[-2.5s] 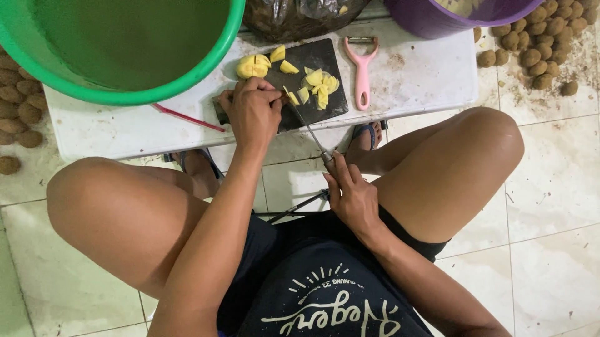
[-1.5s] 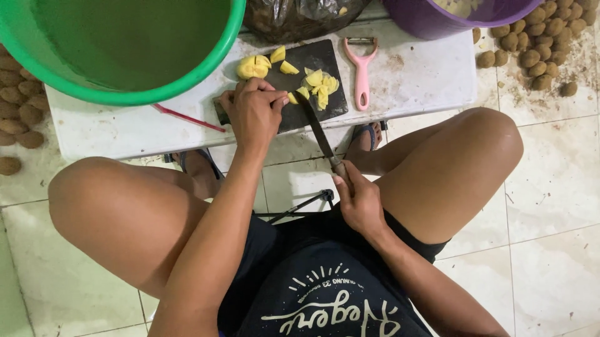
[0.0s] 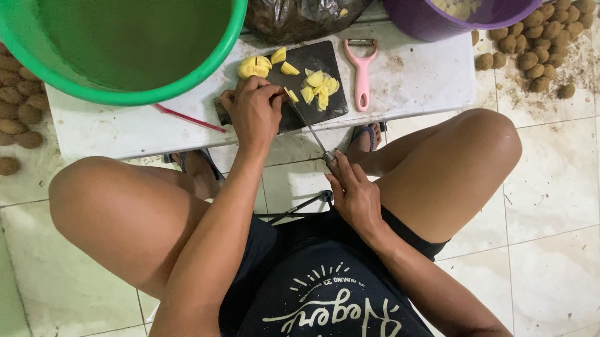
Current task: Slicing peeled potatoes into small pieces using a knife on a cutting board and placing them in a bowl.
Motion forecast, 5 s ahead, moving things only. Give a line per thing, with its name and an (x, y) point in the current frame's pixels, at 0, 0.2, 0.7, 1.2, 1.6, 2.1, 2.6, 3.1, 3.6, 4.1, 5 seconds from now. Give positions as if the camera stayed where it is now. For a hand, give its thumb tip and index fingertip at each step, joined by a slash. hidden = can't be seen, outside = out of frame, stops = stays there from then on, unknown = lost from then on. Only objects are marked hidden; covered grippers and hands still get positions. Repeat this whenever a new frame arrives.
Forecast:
kitchen knife: (319, 143) (324, 142) (320, 141) (317, 140) (318, 138) (321, 139) (331, 142) (322, 143) (321, 141) (322, 139) (320, 143)
right hand: (328, 174)/(335, 153) (331, 174)/(338, 151) (328, 172)/(335, 149) (327, 171)/(334, 149) (327, 169)/(334, 146) (328, 168)/(335, 146) (341, 175)/(348, 156) (332, 172)/(339, 149) (328, 171)/(335, 148) (330, 167)/(335, 144) (328, 172)/(334, 149)

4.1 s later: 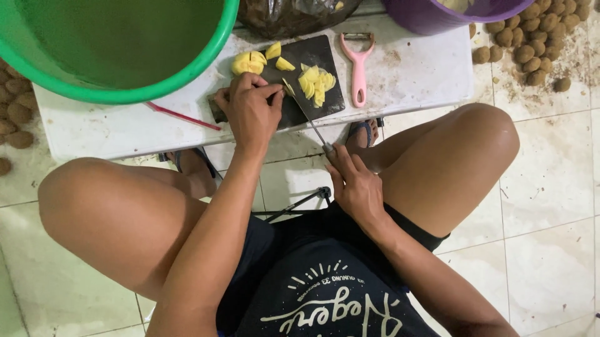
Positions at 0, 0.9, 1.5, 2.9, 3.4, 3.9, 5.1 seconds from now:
kitchen knife: (320, 137) (318, 141) (317, 140) (329, 137) (333, 132) (336, 144) (357, 129)
peeled potato wedge: (285, 65) (285, 65) (285, 65) (285, 65) (285, 65) (285, 65) (286, 91)
left hand: (279, 92)/(278, 88) (277, 95)/(277, 92) (279, 93)/(278, 90) (270, 94)/(277, 83) (276, 94)/(282, 87) (278, 90)/(289, 81) (288, 100)/(285, 78)
right hand: (328, 165)/(333, 142) (326, 170)/(332, 147) (325, 168)/(332, 146) (334, 166)/(343, 145) (347, 153)/(338, 145) (342, 171)/(354, 151) (360, 162)/(374, 142)

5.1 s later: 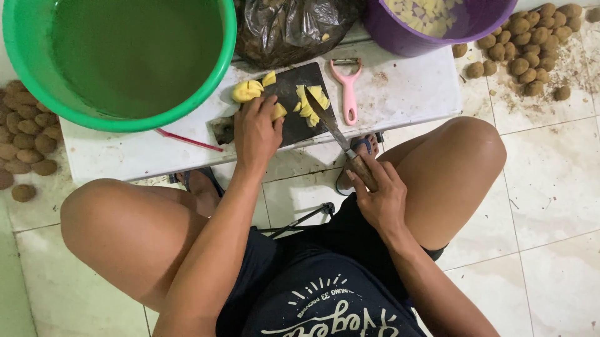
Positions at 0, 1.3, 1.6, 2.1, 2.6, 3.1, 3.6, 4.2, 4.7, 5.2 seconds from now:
kitchen knife: (344, 143) (303, 145) (299, 145) (298, 148) (294, 143) (314, 165) (308, 148) (304, 151) (304, 153) (300, 149)
left hand: (281, 118)/(276, 99) (278, 113)/(280, 111) (277, 113)/(279, 112) (276, 113)/(278, 111) (277, 113)/(278, 108) (278, 113)/(278, 108) (283, 116)/(282, 118) (281, 117)/(281, 119) (282, 121)/(284, 119) (280, 120)/(280, 122)
right hand: (349, 175)/(361, 154) (312, 179)/(319, 163) (310, 181)/(318, 163) (303, 181)/(314, 163) (298, 174)/(310, 156) (328, 191)/(326, 185) (317, 182)/(324, 166) (313, 185)/(321, 167) (313, 187)/(322, 168) (307, 182)/(314, 163)

